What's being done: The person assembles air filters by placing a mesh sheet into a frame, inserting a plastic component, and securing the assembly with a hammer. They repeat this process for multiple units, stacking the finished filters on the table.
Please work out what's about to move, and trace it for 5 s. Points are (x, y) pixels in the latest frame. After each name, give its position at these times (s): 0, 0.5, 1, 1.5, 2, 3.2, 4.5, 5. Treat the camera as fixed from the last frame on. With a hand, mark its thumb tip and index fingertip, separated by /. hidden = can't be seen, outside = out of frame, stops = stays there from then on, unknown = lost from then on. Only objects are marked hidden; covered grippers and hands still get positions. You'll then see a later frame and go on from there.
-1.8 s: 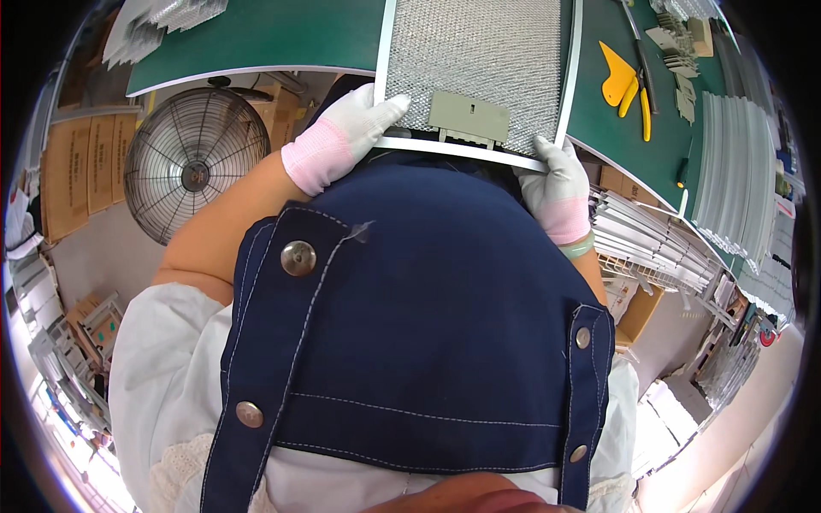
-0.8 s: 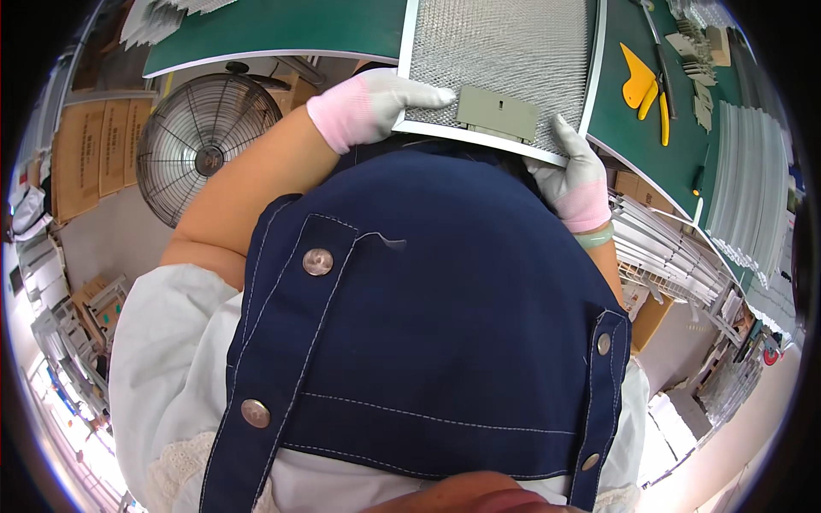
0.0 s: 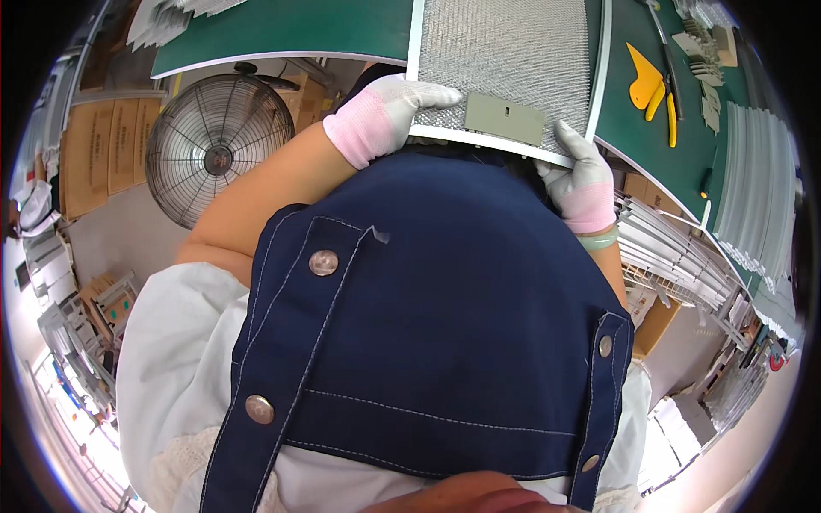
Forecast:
aluminum-framed mesh filter: (508, 67) (516, 56) (524, 30) outside (629, 46) (536, 114) (513, 104) (501, 116)
left hand: (446, 101)/(455, 93) (438, 89)/(438, 86) outside unknown
right hand: (567, 125)/(557, 118) (587, 130)/(572, 130) (581, 140)/(562, 112) (602, 158)/(590, 102) (720, 196)/(698, 146) (686, 107)/(693, 123) (622, 42)/(643, 68) (609, 43)/(613, 54)

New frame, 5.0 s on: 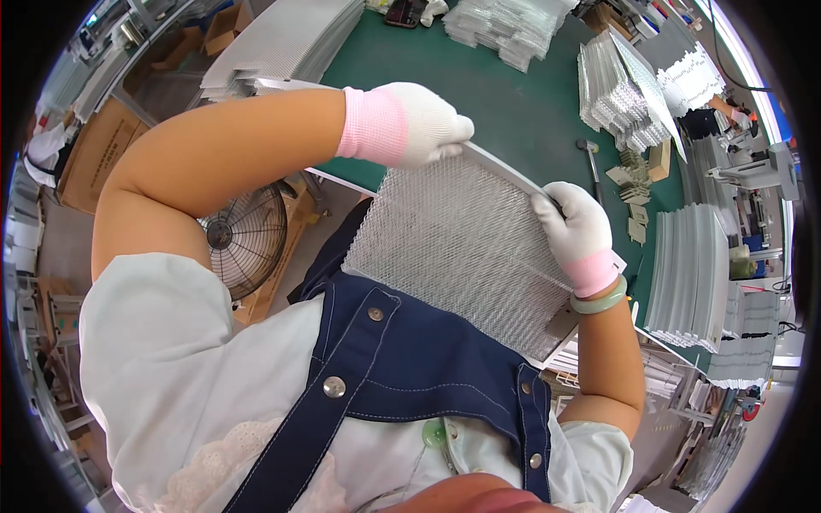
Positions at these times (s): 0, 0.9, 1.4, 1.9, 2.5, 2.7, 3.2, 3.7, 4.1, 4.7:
aluminum-framed mesh filter: (462, 250) (543, 176) (544, 286) (509, 297) (575, 145) (579, 132) (587, 117) (587, 107) (580, 96) (584, 101)
left hand: (450, 153)/(439, 142) (493, 159)/(490, 140) (462, 203)/(472, 190) (458, 197)/(465, 184) (477, 170)/(486, 153) (591, 52)/(584, 47) (578, 41)/(568, 40) (570, 40)/(569, 39) (579, 7)/outside (580, 26)/outside
right hand: (536, 199)/(540, 205) (631, 199)/(623, 200) (533, 233)/(533, 213) (531, 239)/(527, 225) (526, 230)/(532, 208) (536, 224)/(546, 201) (671, 130)/(687, 123) (657, 113)/(666, 79) (662, 110)/(662, 81) (669, 119)/(669, 90)

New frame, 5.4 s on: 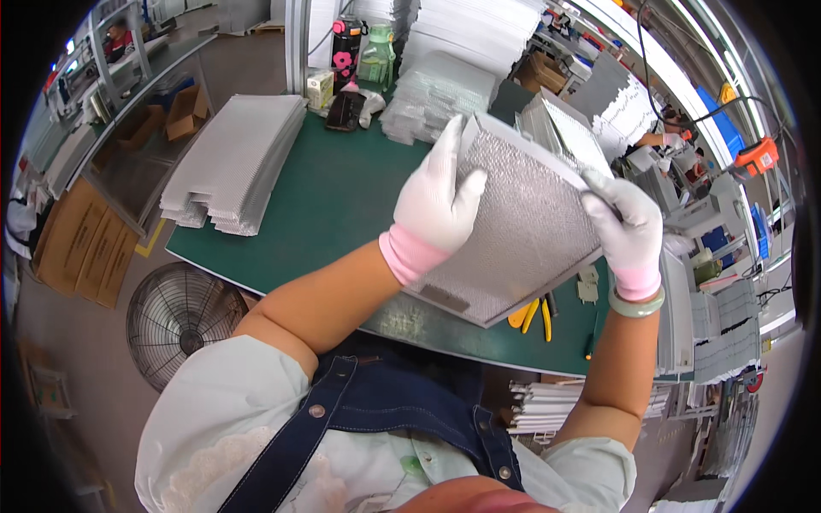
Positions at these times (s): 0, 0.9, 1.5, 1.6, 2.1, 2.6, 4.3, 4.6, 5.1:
aluminum-framed mesh filter: (511, 228) (474, 216) (478, 219) (479, 220) (477, 222) (473, 219) (489, 222) stops
mallet with yellow and black head: (552, 304) (536, 253) (587, 307) (593, 309) (582, 325) (579, 326) (555, 318) stops
power screwdriver with gray feeder: (703, 212) (703, 212) (703, 212) (703, 212) (703, 212) (703, 212) (653, 252) (612, 228) (610, 232)
left hand: (480, 171)/(457, 112) (521, 309)/(516, 282) (528, 307)/(524, 281) (529, 309)/(524, 283) (527, 313)/(522, 284) (524, 313)/(519, 286) (551, 312)/(536, 286) (543, 306)/(556, 270) (548, 304)/(564, 269)
right hand: (588, 202)/(589, 176) (540, 270)/(552, 268) (597, 341)/(605, 315) (601, 346)/(608, 319) (620, 354)/(624, 321) (601, 351)/(604, 319) (737, 219)/(726, 182) (680, 169)/(661, 147) (673, 172)/(654, 152)

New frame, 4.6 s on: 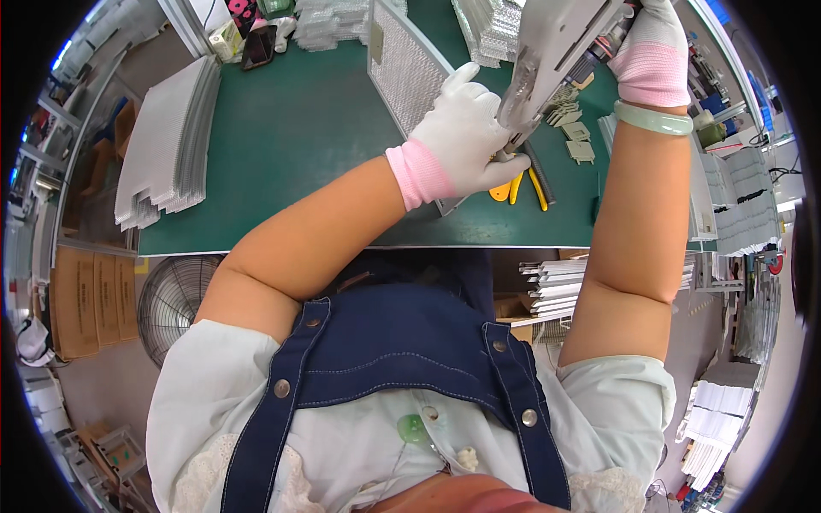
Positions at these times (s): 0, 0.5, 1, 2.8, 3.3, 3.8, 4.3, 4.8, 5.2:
aluminum-framed mesh filter: (413, 83) (414, 85) (431, 76) (526, 276) (501, 238) (505, 247) (503, 250) (507, 249) (370, 160)
power screwdriver with gray feeder: (567, 45) (566, 51) (600, 52) hidden hidden hidden (617, 135) (587, 125) (617, 84)
left hand: (515, 164)/(519, 118) (522, 161)/(530, 115) (528, 161)/(541, 130) (468, 260)/(471, 247) (492, 200)/(482, 179) (502, 207)/(493, 187) (505, 208)/(491, 192) (490, 219)/(499, 193) (194, 207)/(203, 165)
right hand: outside outside (693, 17)/outside unknown

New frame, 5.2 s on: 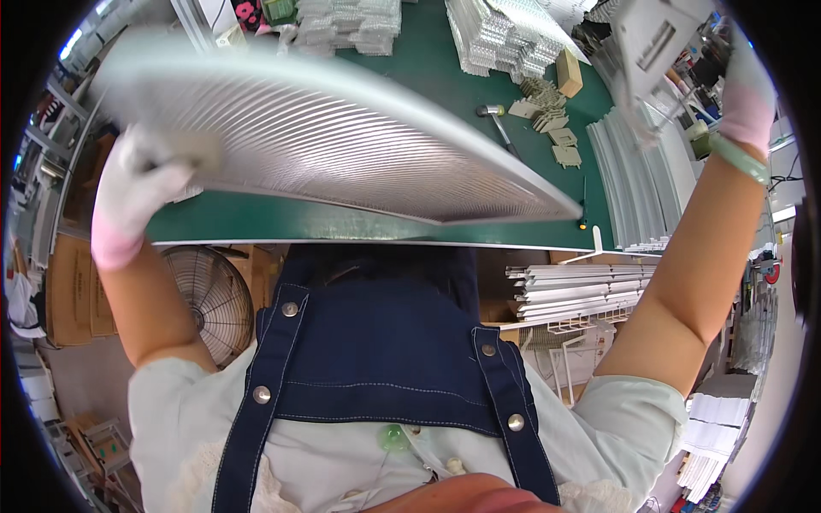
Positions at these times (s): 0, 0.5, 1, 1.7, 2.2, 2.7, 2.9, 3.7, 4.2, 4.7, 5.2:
aluminum-framed mesh filter: (353, 147) (303, 125) (299, 120) (383, 171) (394, 162) (267, 99) (318, 128) (338, 155) (336, 156) (300, 104) (293, 103)
mallet with yellow and black head: (505, 139) (510, 142) (453, 14) (484, 130) (484, 130) (481, 121) (492, 106) (425, 70) (425, 86) (437, 37) outside
power screwdriver with gray feeder: (556, 67) (587, 38) (611, 15) stops
left hand: (199, 173)/(211, 144) (251, 183)/(250, 170) (254, 179)/(254, 170) (326, 208)/(310, 186) (367, 242)/(351, 188) (282, 176)/(255, 134) (369, 214)/(394, 184) (381, 250)/(398, 219) (384, 245)/(397, 226) (313, 203)/(321, 186) (314, 199)/(314, 192)

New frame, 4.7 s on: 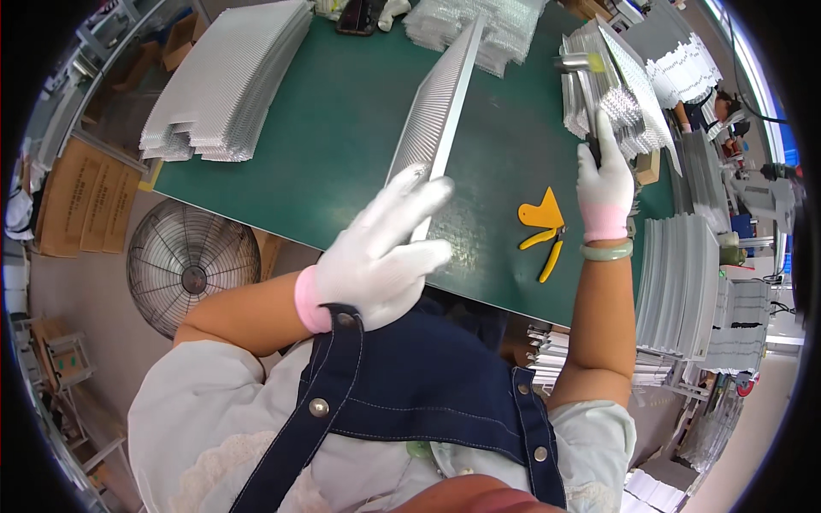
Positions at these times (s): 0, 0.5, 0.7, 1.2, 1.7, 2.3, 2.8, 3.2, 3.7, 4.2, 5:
aluminum-framed mesh filter: (434, 128) (370, 102) (360, 101) (406, 105) (450, 197) (507, 178) (554, 206) (657, 267) (721, 321) (713, 314) (709, 299)
mallet with yellow and black head: (589, 109) (567, 11) (525, 26) (535, 36) (577, 202) stops
left hand: (410, 258)/(435, 253) (413, 256)/(427, 260) (401, 259)/(424, 264) (426, 260)/(434, 259) (475, 294)/(497, 236) (413, 219)/(424, 205) (419, 240)/(439, 217) (497, 368)/(532, 323) (472, 312)/(495, 274) (407, 208)/(422, 149) (175, 129)/(166, 111)
right hand: (582, 148)/(595, 112) (574, 54)/(570, 14) (553, 63)/(544, 23) (560, 77)/(561, 38) (544, 212)/(544, 211) (490, 306)/(512, 276) (508, 319)/(505, 293) (597, 385)/(605, 362) (706, 365)/(713, 364) (709, 355)/(705, 354) (531, 286)/(546, 268)

